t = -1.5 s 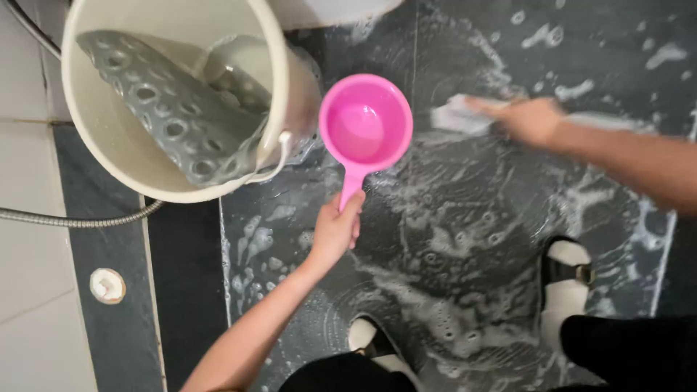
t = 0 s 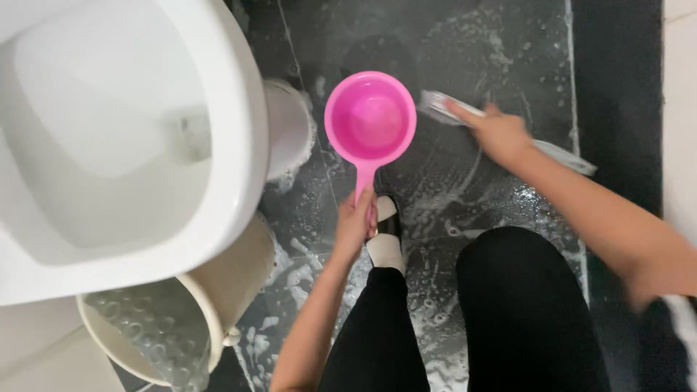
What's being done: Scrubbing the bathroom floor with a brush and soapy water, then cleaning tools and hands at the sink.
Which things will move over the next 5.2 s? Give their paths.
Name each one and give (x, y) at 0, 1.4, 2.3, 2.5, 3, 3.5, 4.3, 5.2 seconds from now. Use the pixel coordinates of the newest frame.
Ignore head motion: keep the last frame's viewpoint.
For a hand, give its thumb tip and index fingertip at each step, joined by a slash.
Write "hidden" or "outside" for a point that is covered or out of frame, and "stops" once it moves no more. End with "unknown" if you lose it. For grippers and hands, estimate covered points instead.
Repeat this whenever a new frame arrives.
pink plastic water dipper: (370, 124) (358, 79) (366, 74) (365, 80) (360, 85) (354, 94) (382, 75) (308, 172)
white long-handled scrub brush: (495, 131) outside (524, 109) (509, 34) (503, 46) (514, 45) (502, 133) (407, 126)
left hand: (367, 188)/(374, 205) (358, 144)/(367, 163) (369, 139)/(376, 158) (368, 146)/(376, 163) (367, 147)/(374, 166) (363, 154)/(371, 172) (388, 140)/(390, 157) (328, 228)/(337, 241)
right hand: (480, 121)/(446, 101) outside (516, 113)/(509, 76) (508, 45)/(511, 9) (498, 48)/(488, 8) (508, 41)/outside (496, 130)/(467, 99) (407, 123)/(387, 108)

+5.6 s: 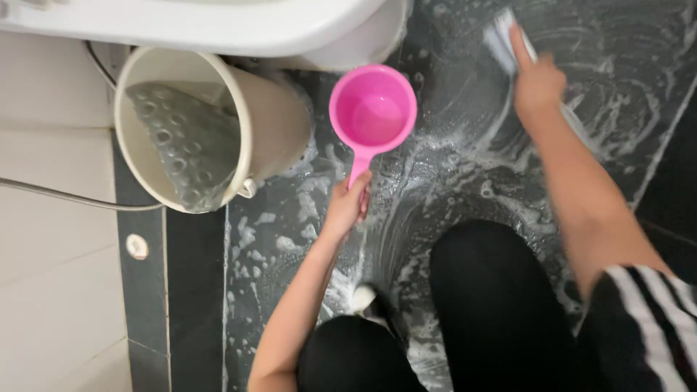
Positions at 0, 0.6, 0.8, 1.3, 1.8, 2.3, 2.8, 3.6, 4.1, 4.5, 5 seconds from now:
pink plastic water dipper: (371, 114) (334, 165) (340, 171) (368, 145) (418, 145) (478, 123) (493, 129) (495, 176) (459, 174) (383, 200) (293, 271)
white long-handled scrub brush: (536, 78) (455, 88) (419, 144) (470, 203) (507, 205) (532, 211) (547, 229) (612, 255) (588, 253) (547, 253) (469, 202)
left hand: (365, 169)/(366, 186) (333, 221)/(337, 236) (335, 229)/(337, 245) (367, 208)/(370, 222) (403, 207)/(401, 221) (452, 192)/(445, 206) (458, 194)/(449, 209) (453, 228)/(443, 239) (430, 226)/(423, 239) (378, 252)/(377, 264) (306, 315)/(313, 326)
right hand: (523, 76)/(508, 29) (451, 92)/(419, 60) (426, 148)/(392, 124) (463, 198)/(440, 167) (503, 193)/(484, 165) (526, 205)/(521, 168) (539, 217)/(544, 184) (610, 252)/(643, 223) (589, 242)/(608, 212) (534, 236)/(521, 212) (459, 212)/(444, 183)

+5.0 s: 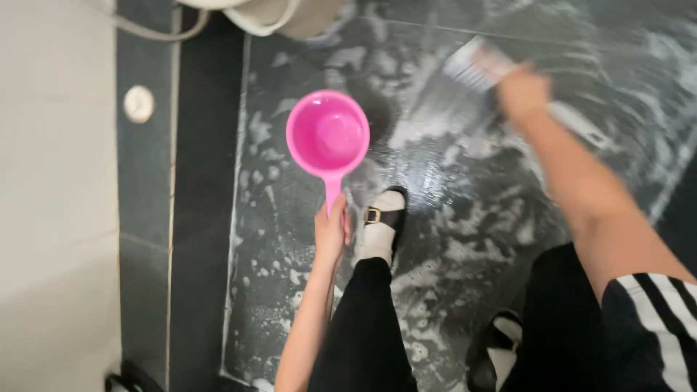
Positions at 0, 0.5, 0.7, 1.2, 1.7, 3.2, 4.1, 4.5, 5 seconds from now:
pink plastic water dipper: (328, 138) (307, 156) (303, 154) (280, 166) (256, 172) (102, 222) (85, 170) stops
white long-handled scrub brush: (521, 89) (446, 111) (425, 43) (418, 53) (389, 78) (326, 100) (347, 124) (351, 150) (371, 131)
left hand: (341, 195)/(347, 210) (323, 201)/(334, 215) (319, 201)/(333, 216) (293, 208)/(319, 219) (280, 212)/(296, 219) (78, 219)/(107, 213) (318, 128)/(317, 115) (331, 152)/(332, 145) (355, 139)/(360, 130)
right hand: (507, 105)/(492, 69) (422, 111)/(404, 99) (419, 47)/(395, 14) (410, 47)/(376, 26) (383, 80)/(351, 60) (326, 104)/(314, 95) (336, 124)/(333, 120) (339, 151)/(327, 141) (379, 143)/(367, 129)

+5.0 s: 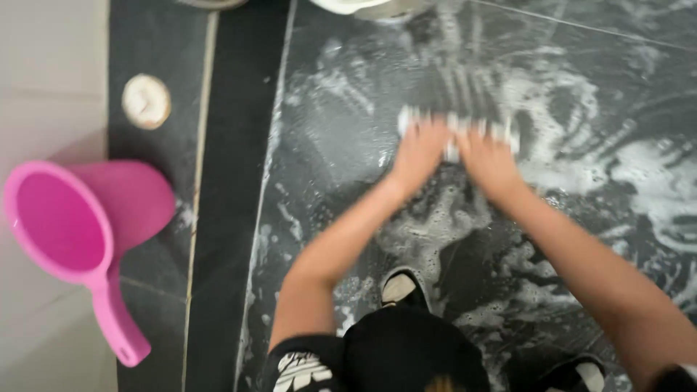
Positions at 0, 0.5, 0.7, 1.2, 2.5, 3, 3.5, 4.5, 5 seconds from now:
white long-handled scrub brush: (463, 135) (517, 97) (550, 194) (529, 188) (668, 145) outside outside (536, 155) (475, 171)
left hand: (439, 143)/(446, 132) (486, 78)/(506, 64) (495, 183)/(524, 153) (495, 104)/(481, 60) (559, 210)/(539, 155) (657, 205)/(625, 159) (684, 205)/(633, 162) (405, 238)/(376, 218) (310, 257)/(294, 229)
right hand: (472, 151)/(459, 132) (523, 96)/(526, 74) (535, 188)/(535, 167) (516, 177)/(494, 146) (661, 148)/(695, 96) outside outside (519, 142)/(493, 106) (468, 162)/(428, 135)

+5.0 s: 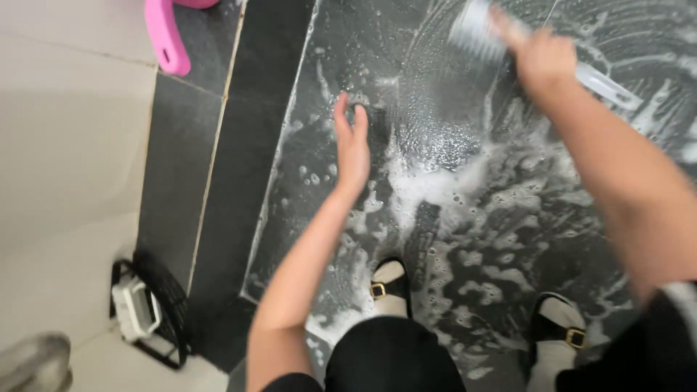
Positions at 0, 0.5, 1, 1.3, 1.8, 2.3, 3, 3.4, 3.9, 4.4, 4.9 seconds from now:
white long-handled scrub brush: (539, 57) (508, 92) (456, 97) (386, 95) (398, 92) (511, 105) (561, 258) (566, 269) (598, 282) (661, 250) (580, 214)
left hand: (359, 109)/(343, 94) (349, 121)/(338, 109) (320, 117)/(304, 108) (313, 121)/(300, 114) (315, 103)/(296, 93) (434, 90)/(419, 68) (565, 152)/(566, 120) (633, 212)/(640, 181) (675, 265)/(684, 230) (652, 264)/(641, 223) (424, 316)/(407, 278)
right hand: (532, 49)/(493, 12) (490, 92)/(470, 55) (449, 84)/(410, 65) (366, 92)/(385, 71) (393, 92)/(371, 79) (507, 113)/(493, 81) (551, 249)/(554, 215) (564, 253)/(571, 221) (609, 277)/(612, 258) (654, 248)/(652, 243) (568, 220)/(565, 197)

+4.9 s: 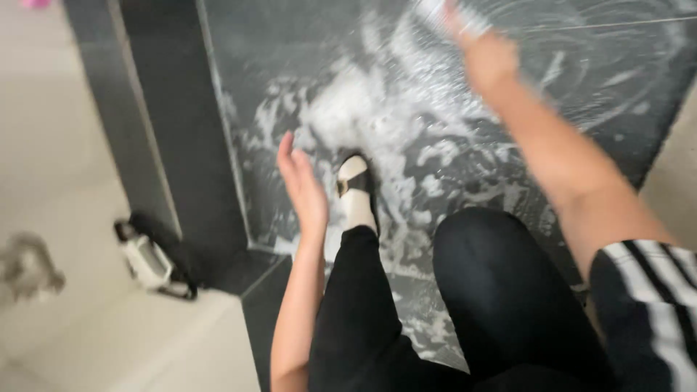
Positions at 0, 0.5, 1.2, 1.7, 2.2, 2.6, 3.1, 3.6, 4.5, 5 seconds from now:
white long-handled scrub brush: (481, 46) (473, 41) (351, 117) (335, 101) (346, 142) (355, 176) (509, 239) (522, 269) (529, 297) (541, 368)
left hand: (297, 153)/(288, 136) (257, 205)/(258, 186) (280, 190)/(276, 171) (257, 195)/(254, 178) (243, 204)/(236, 189) (250, 192)/(247, 173) (380, 177)/(389, 155) (387, 206)/(397, 181) (456, 325)/(461, 294) (526, 338)/(533, 311)
right hand: (474, 58)/(460, 36) (433, 31)/(418, 26) (354, 128)/(338, 121) (335, 109)/(324, 102) (285, 109)/(277, 105) (354, 174)/(322, 161) (500, 232)/(510, 200) (517, 253)/(531, 235) (525, 291)/(519, 264) (538, 355)/(545, 329)

